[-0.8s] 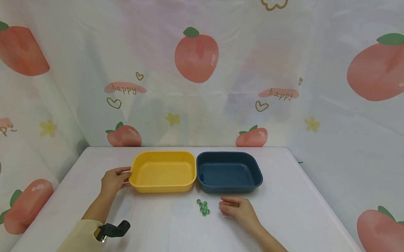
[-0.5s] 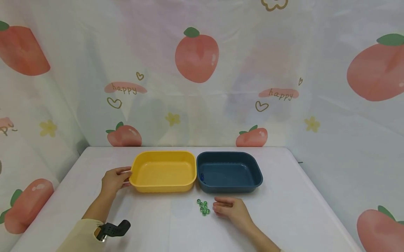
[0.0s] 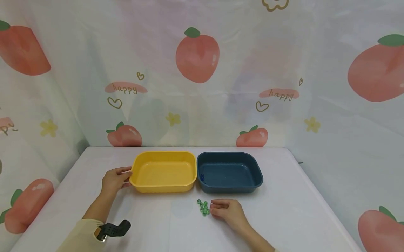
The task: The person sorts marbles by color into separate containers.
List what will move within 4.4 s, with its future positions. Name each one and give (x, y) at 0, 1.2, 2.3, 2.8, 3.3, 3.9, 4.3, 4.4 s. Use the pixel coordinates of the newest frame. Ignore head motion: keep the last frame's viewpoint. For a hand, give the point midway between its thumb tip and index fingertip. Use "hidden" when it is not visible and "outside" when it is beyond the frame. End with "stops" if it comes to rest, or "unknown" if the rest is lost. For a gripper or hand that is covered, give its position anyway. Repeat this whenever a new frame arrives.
green glass marble: (208, 211) (208, 211) (208, 205) (203, 192) (198, 184) (191, 179) stops
right hand: (218, 206) (215, 209) (216, 198) (211, 187) (206, 178) (200, 175) stops

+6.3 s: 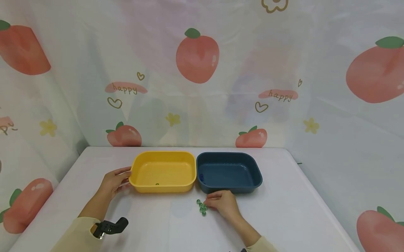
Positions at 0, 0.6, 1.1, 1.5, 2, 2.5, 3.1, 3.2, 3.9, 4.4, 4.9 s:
green glass marble: (205, 203) (204, 203) (204, 203) (205, 202) (204, 201) (199, 192) (189, 179) (188, 179) (183, 179) (161, 172) (161, 172)
right hand: (213, 199) (211, 201) (212, 200) (213, 200) (212, 197) (207, 188) (198, 175) (198, 174) (193, 175) (193, 177) (198, 180)

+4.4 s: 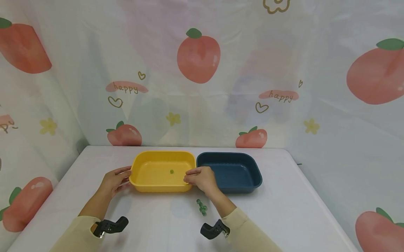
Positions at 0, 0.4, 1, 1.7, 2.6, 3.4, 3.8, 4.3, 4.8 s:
green glass marble: (205, 208) (205, 208) (205, 208) (205, 208) (205, 208) (205, 207) (205, 208) (205, 204) (201, 198)
right hand: (193, 176) (198, 180) (208, 187) (215, 201) (212, 205) (213, 205) (214, 205) (213, 200) (210, 195)

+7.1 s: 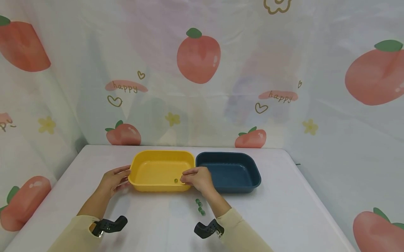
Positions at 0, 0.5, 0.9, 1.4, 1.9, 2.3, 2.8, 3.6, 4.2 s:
right hand: (189, 176) (197, 183) (206, 193) (212, 203) (210, 208) (209, 210) (209, 211) (213, 208) (212, 204)

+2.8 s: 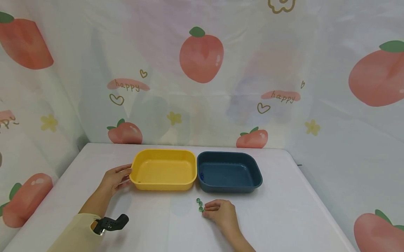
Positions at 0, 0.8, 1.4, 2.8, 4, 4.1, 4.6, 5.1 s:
green glass marble: (204, 212) (205, 210) (204, 206) (191, 182) (185, 179) (184, 180) (138, 180) (138, 180)
right hand: (211, 210) (214, 207) (213, 204) (200, 178) (194, 176) (194, 176) (194, 177) (197, 181)

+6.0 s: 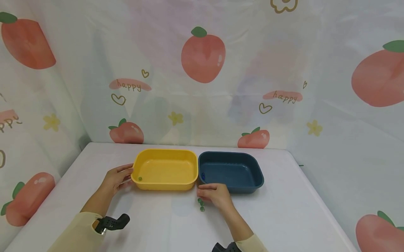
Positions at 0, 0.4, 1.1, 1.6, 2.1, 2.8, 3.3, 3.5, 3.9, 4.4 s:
right hand: (205, 189) (209, 193) (211, 196) (211, 199) (209, 201) (210, 201) (211, 198) stops

